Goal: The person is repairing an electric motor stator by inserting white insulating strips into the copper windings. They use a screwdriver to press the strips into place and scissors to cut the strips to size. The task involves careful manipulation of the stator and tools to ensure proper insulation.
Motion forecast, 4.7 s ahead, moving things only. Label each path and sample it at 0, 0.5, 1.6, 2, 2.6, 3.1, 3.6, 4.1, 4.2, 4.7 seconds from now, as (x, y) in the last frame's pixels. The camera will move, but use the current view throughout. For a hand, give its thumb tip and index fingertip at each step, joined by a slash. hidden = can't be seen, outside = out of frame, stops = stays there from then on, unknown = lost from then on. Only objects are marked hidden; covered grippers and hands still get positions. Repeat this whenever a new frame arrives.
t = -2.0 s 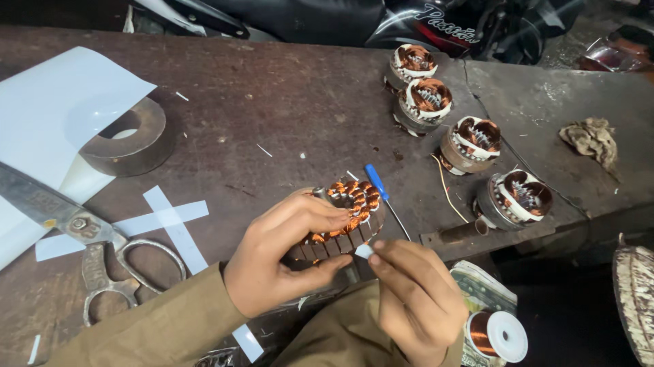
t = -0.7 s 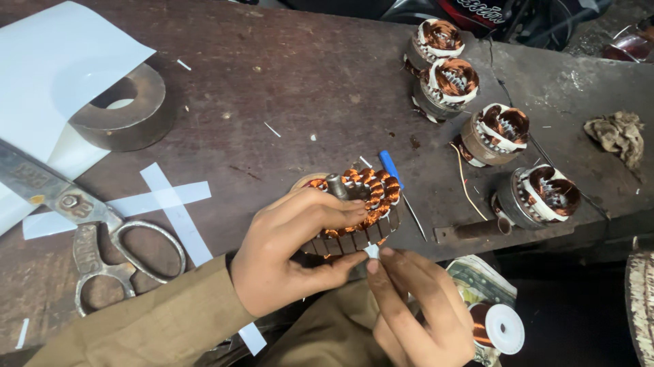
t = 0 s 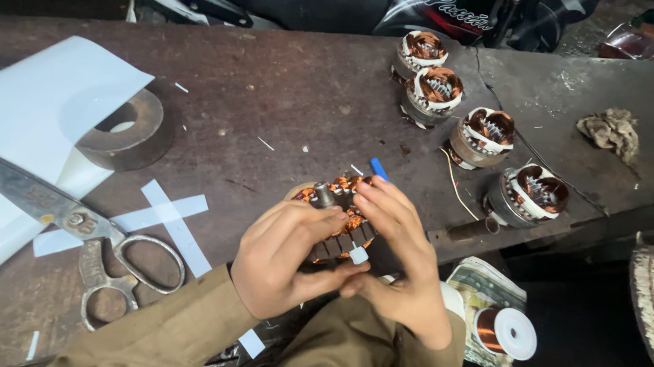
blue-handled screwdriver: (382, 173) (382, 173) (382, 173) (382, 173) (382, 173) (382, 173) (425, 207) (376, 353) hidden hidden
left hand: (358, 271)/(338, 222) (360, 268)/(338, 220) (366, 268)/(343, 222) (362, 263)/(342, 221) (361, 261)/(342, 221) (364, 269)/(341, 223) (346, 264)/(333, 229) (341, 267)/(331, 230) stops
right hand: (345, 283)/(363, 203) (354, 314)/(362, 209) (353, 294)/(362, 210) (351, 279)/(361, 210) (348, 278)/(362, 208) (402, 220)/(411, 194) (425, 199)/(439, 193) (425, 247)/(539, 166) (439, 267)/(506, 188) (363, 296)/(389, 245)

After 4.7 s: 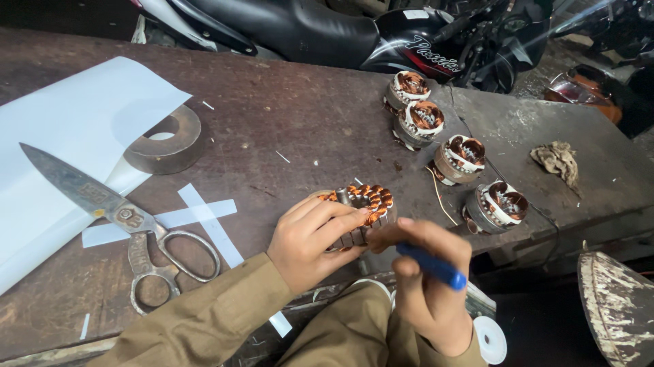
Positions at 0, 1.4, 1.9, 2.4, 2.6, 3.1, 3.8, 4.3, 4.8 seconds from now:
flat copper-wound stator with shaft: (354, 215) (353, 215) (353, 214) (356, 219) (359, 220) (360, 215) (365, 215) (362, 204) (359, 193)
blue-handled screwdriver: (405, 250) (440, 229) (405, 198) (467, 207) (437, 250) (419, 251) (429, 289) (402, 273) (394, 257)
small white insulating paper piece: hidden (373, 244) (374, 243) (374, 245) (377, 247) (383, 245) (383, 244) (373, 218) (371, 200)
left hand: (362, 248)/(363, 213) (362, 248)/(365, 213) (362, 248)/(363, 214) (372, 253)/(360, 217) (375, 254)/(364, 216) (379, 253)/(370, 210) (374, 250)/(372, 211) (364, 225)/(364, 190) (362, 208)/(363, 173)
right hand: (399, 255)/(414, 219) (442, 239)/(442, 204) (388, 203)/(391, 199) (428, 215)/(416, 194) (405, 263)/(410, 215) (381, 257)/(384, 211) (380, 258)/(392, 237) (382, 236)/(381, 220) (373, 230)/(373, 203)

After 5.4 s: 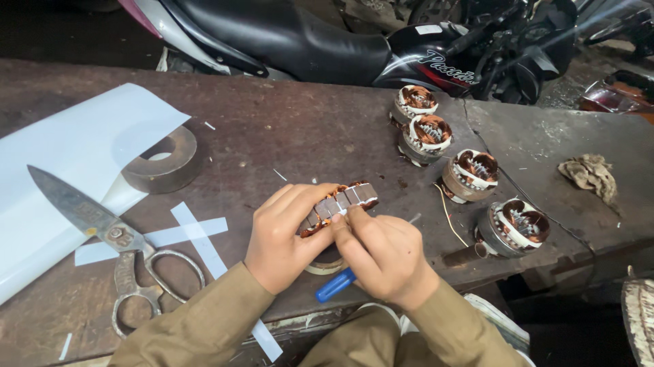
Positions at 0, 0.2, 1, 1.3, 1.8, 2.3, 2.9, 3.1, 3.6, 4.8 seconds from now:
flat copper-wound stator with shaft: (336, 207) (336, 206) (337, 197) (346, 218) (359, 232) (348, 237) stops
blue-handled screwdriver: (355, 273) (372, 278) (372, 302) (460, 290) (444, 257) (398, 347) (389, 223) (397, 239) stops
small white insulating paper piece: (342, 212) (345, 215) (352, 252) (428, 241) (396, 230) (347, 331) (288, 348) (289, 344) (328, 337) (322, 350)
left hand: (339, 222)/(333, 189) (337, 223)/(333, 190) (343, 212)/(330, 181) (357, 234)/(344, 204) (358, 263)/(362, 223) (343, 340)/(344, 304) (289, 361)/(284, 336) (286, 362)/(282, 340) outside/(318, 349) outside/(302, 364)
right hand: (341, 243)/(337, 216) (358, 241)/(352, 216) (378, 267)/(373, 254) (425, 246)/(445, 238) (404, 238)/(407, 226) (360, 331)/(362, 314) (380, 222)/(386, 200) (387, 237)/(393, 224) (341, 318)/(340, 304) (325, 333)/(329, 302)

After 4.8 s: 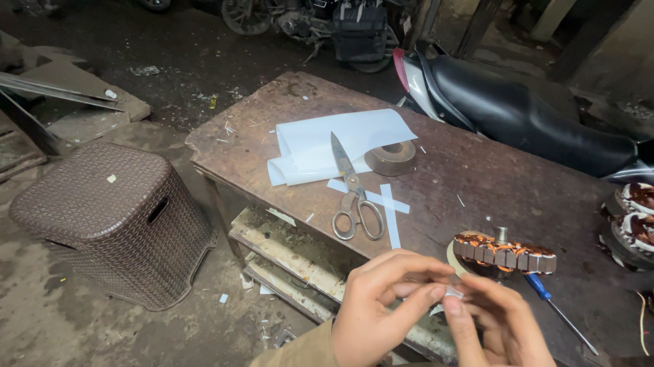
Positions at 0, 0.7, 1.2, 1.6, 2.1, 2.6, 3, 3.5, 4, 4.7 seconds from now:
flat copper-wound stator with shaft: (504, 254) (504, 254) (504, 254) (504, 265) (543, 242) (515, 252) (511, 242) (493, 225) (499, 227) (502, 232)
small white insulating paper piece: (453, 293) (457, 295) (496, 309) outside outside (638, 351) (562, 295) (515, 243) (517, 248) (523, 252)
left hand: (437, 292)/(446, 272) (438, 293)/(446, 287) (477, 305)/(489, 297) (511, 273)/(521, 289) (522, 245)/(542, 217) (519, 259)/(514, 235) (513, 266)/(511, 232) (492, 255)/(492, 231) (492, 252)/(498, 231) (490, 264)/(498, 239)
right hand: (453, 300)/(467, 281) (461, 297)/(465, 282) (502, 320)/(503, 296) outside outside (649, 364)/outside (567, 308)/(582, 298) (528, 257)/(530, 243) (533, 259)/(535, 248) (537, 266)/(539, 253)

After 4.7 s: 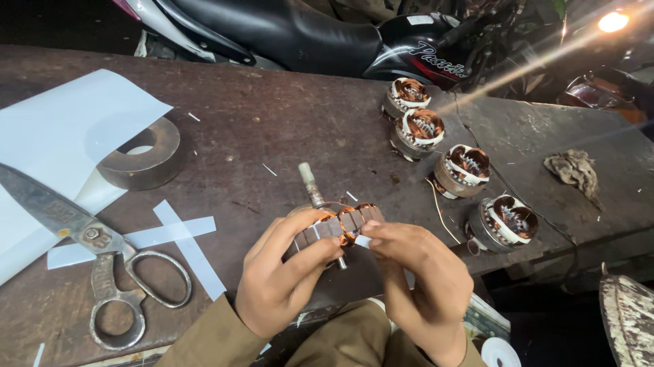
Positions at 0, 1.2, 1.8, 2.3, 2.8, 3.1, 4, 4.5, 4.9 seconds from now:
flat copper-wound stator with shaft: (335, 228) (323, 232) (322, 233) (318, 235) (324, 249) (332, 259) (338, 263) (339, 260) (344, 248)
small white insulating paper piece: (364, 241) (341, 241) (341, 238) (334, 240) (341, 264) (346, 275) (348, 270) (347, 265) hidden
left hand: (336, 260)/(334, 239) (321, 257)/(330, 245) (323, 255)/(331, 242) (325, 259)/(306, 236) (346, 276)/(316, 227) (348, 287)/(323, 238) (351, 285)/(331, 249) (352, 286)/(339, 248) (350, 273)/(336, 233)
right hand: (380, 246)/(380, 241) (359, 258)/(357, 244) (359, 262)/(353, 241) (356, 269)/(336, 244) (337, 287)/(349, 221) (342, 293)/(356, 235) (347, 290)/(363, 247) (342, 288)/(361, 241) (404, 242)/(410, 216)

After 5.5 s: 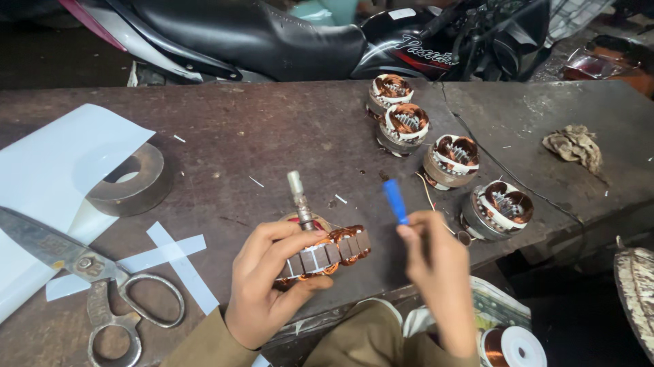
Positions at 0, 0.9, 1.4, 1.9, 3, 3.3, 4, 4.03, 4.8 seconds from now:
flat copper-wound stator with shaft: (320, 255) (321, 256) (331, 246) (329, 243) (329, 249) (329, 247) (310, 224) stops
blue-handled screwdriver: (405, 223) (398, 265) (428, 282) (474, 265) (424, 310) (412, 334) (376, 231) (374, 231) (382, 252)
left hand: (334, 281)/(318, 233) (340, 277)/(330, 231) (341, 268)/(336, 228) (336, 261)/(331, 224) (342, 267)/(333, 231) (342, 263)/(331, 227) (310, 207)/(303, 180) (308, 206)/(301, 180) (296, 199)/(293, 173)
right hand: (401, 231)/(411, 218) (410, 276)/(422, 212) (458, 309)/(450, 277) (505, 280)/(500, 242) (444, 337)/(448, 316) (422, 334)/(401, 299) (366, 230)/(378, 213) (364, 231)/(375, 213) outside/(247, 345)

